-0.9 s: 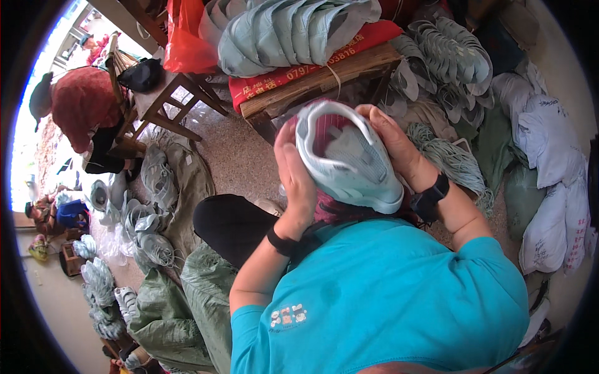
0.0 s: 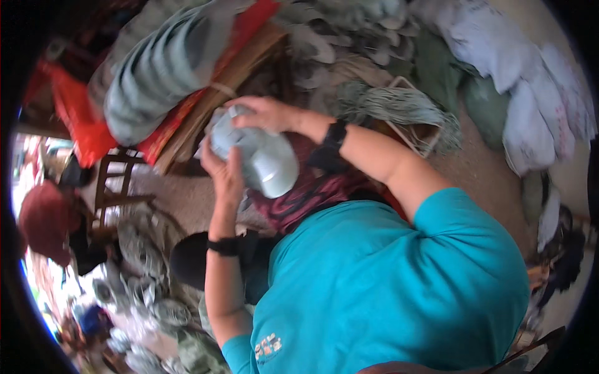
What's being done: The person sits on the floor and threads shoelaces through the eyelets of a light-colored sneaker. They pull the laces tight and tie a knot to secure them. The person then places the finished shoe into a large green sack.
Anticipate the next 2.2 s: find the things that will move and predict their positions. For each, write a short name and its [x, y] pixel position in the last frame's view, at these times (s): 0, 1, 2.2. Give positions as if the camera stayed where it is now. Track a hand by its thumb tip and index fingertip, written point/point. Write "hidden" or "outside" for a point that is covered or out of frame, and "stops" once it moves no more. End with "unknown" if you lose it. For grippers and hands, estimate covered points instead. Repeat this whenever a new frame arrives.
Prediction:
pale green shoelace: hidden [372, 99] [282, 120]
left hand: [233, 146]/[210, 134] [204, 156]/[202, 152] [251, 172]/[250, 156]
right hand: [238, 122]/[230, 107] [371, 103]/[373, 103] [287, 121]/[294, 126]

